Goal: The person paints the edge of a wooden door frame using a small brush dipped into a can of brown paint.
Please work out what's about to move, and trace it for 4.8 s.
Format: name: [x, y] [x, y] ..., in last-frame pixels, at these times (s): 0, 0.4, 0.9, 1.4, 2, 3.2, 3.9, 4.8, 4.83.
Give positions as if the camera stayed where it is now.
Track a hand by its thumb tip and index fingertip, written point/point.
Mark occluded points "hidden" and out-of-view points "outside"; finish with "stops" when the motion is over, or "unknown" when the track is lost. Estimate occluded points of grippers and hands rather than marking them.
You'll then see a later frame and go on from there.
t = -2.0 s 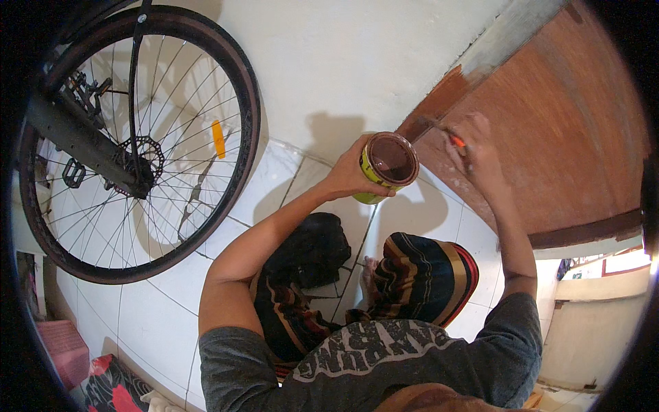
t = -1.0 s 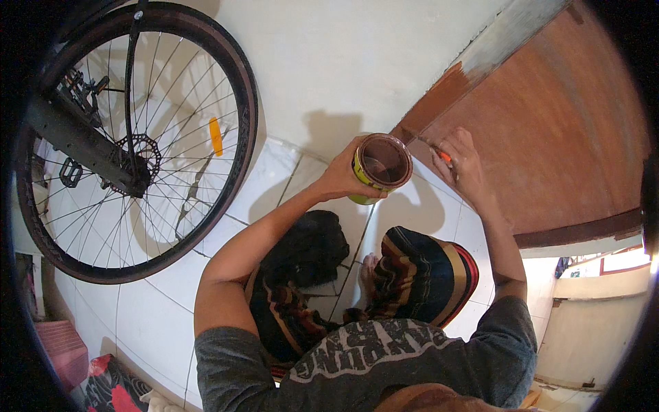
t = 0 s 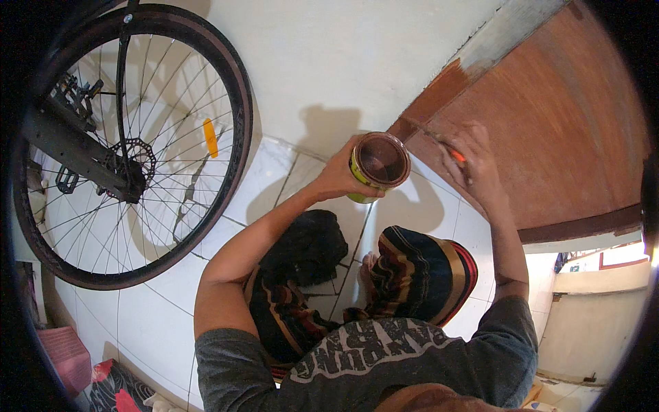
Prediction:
small paintbrush with orange-tipped handle: [435, 140] [498, 91] [480, 93] [480, 97] [494, 85] [520, 73] [509, 73] [524, 57] [534, 55]
right hand: [448, 151]/[447, 136] [509, 103]/[511, 93] [489, 100]/[494, 88] [485, 102]/[487, 90] [502, 97]/[506, 81] [527, 100]/[524, 82] [521, 87]/[523, 77] [540, 75]/[544, 62] [546, 71]/[551, 59]

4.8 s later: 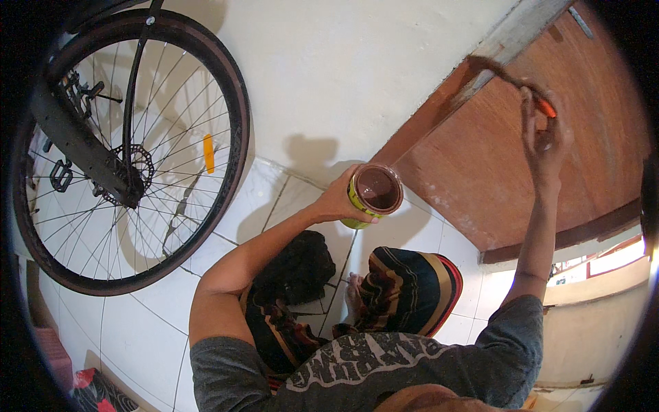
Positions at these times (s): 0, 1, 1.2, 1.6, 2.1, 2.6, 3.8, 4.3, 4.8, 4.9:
small paintbrush with orange-tipped handle: [513, 81] [564, 44] [532, 56] [526, 62] [521, 68] [521, 69] [437, 194] [394, 191] [381, 200] [380, 195]
right hand: [524, 96]/[528, 84] [564, 64]/[567, 49] [541, 77]/[540, 61] [539, 83]/[542, 66] [529, 86]/[524, 67] [532, 88]/[528, 72] [445, 207]/[452, 189] [393, 194]/[395, 184] [379, 210]/[380, 205] [374, 202]/[375, 196]

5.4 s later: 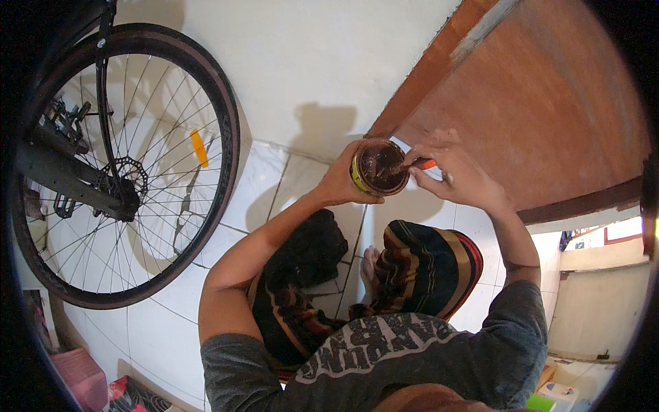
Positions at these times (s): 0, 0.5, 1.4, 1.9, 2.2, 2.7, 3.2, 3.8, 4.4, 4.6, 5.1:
small paintbrush with orange-tipped handle: [409, 166] [435, 164] [423, 147] [429, 164] [436, 168] [446, 138] [506, 65] [510, 70] [516, 48] [463, 83] [457, 100]
left hand: [382, 202]/[375, 141] [382, 202]/[374, 141] [381, 198]/[376, 138] [382, 195]/[373, 136] [381, 195]/[369, 136] [379, 192]/[367, 130] [383, 193]/[370, 133] [380, 195]/[368, 135] [382, 195]/[371, 136] [383, 193]/[371, 136] [380, 195]/[366, 138]
right hand: [416, 174]/[414, 166] [448, 172]/[445, 161] [438, 146]/[439, 141] [446, 179]/[441, 167] [453, 187]/[448, 176] [460, 142]/[463, 133] [522, 75]/[524, 67] [514, 78]/[521, 71] [525, 61]/[531, 51] [480, 88]/[481, 77] [467, 106]/[470, 102]

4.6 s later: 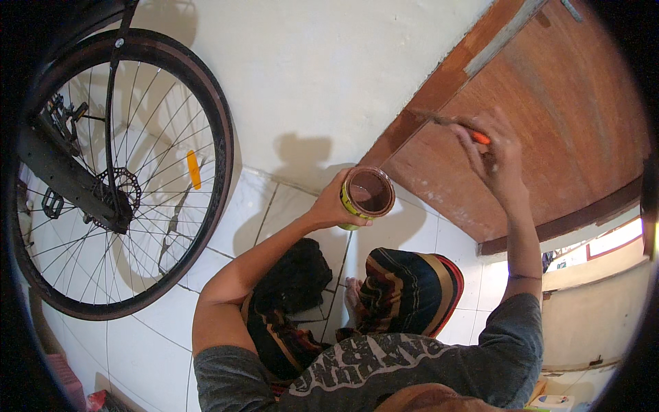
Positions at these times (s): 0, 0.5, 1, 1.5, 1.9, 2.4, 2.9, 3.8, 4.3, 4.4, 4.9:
yellow-green can of brown paint: [367, 196] [363, 196] [365, 199] [365, 201] [365, 200] [369, 200] [369, 205] stops
small paintbrush with orange-tipped handle: [449, 123] [442, 138] [462, 122] [462, 124] [434, 153] [552, 64] [487, 103] [540, 51] [522, 69] [533, 74] hidden
left hand: [370, 224]/[360, 169] [366, 225]/[354, 171] [367, 227]/[356, 173] [366, 229]/[357, 174] [368, 228]/[359, 175] [372, 230]/[365, 174] [371, 233]/[365, 178] [374, 236]/[370, 181] stops
right hand: [463, 127]/[465, 117] [451, 143]/[454, 139] [468, 133]/[473, 128] [465, 140]/[470, 133] [440, 159]/[440, 150] [554, 84]/[560, 76] [499, 114]/[505, 103] [555, 64]/[556, 52] [529, 87]/[531, 75] [540, 90]/[543, 76] unknown

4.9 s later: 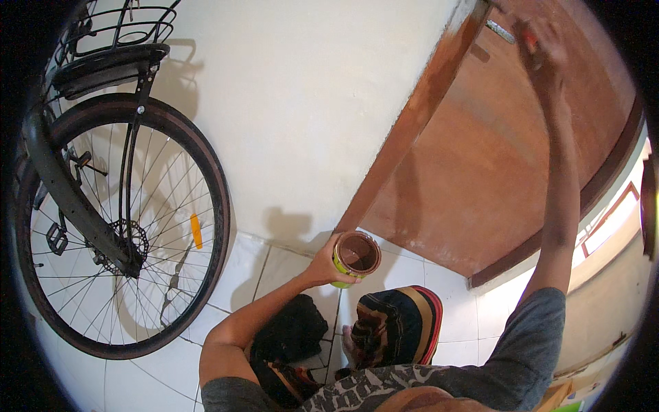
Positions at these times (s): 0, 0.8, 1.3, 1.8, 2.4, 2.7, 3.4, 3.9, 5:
small paintbrush with orange-tipped handle: [513, 23] [497, 18] [497, 7] [471, 67] [494, 11] [484, 100] [375, 238] [375, 256] [399, 231]
left hand: [360, 281]/[353, 235] [360, 281]/[354, 236] [363, 283]/[357, 237] [361, 282]/[355, 236] [364, 283]/[357, 237] [362, 281]/[354, 235] [361, 276]/[348, 221] [364, 287]/[349, 225] [358, 277]/[342, 225]
right hand: [515, 35]/[510, 20] [503, 23]/[502, 11] [515, 6]/[517, 0] [480, 69]/[473, 52] [500, 19]/[498, 10] [495, 95]/[498, 90] [378, 245]/[373, 235] [377, 263]/[378, 248] [417, 227]/[414, 216]

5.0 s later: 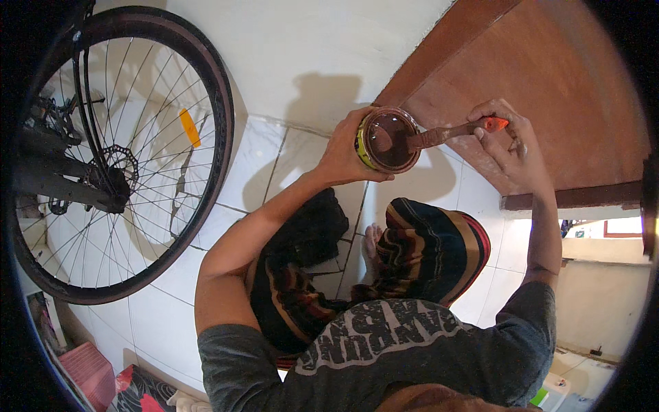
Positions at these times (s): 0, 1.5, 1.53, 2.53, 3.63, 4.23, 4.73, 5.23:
small paintbrush with orange-tipped handle: [453, 132] [433, 121] [434, 122] [472, 111] [502, 51] [476, 65] [469, 68] [489, 49]
left hand: [389, 177]/[375, 108] [394, 174]/[379, 107] [394, 174]/[379, 106] [393, 163]/[372, 102] [386, 163]/[363, 106] [389, 168]/[367, 109] stops
right hand: [478, 133]/[475, 117] [442, 125]/[447, 116] [444, 125]/[448, 115] [481, 124]/[485, 113] [513, 64]/[518, 55] [484, 75]/[490, 65] [479, 84]/[484, 72] [510, 65]/[515, 56]

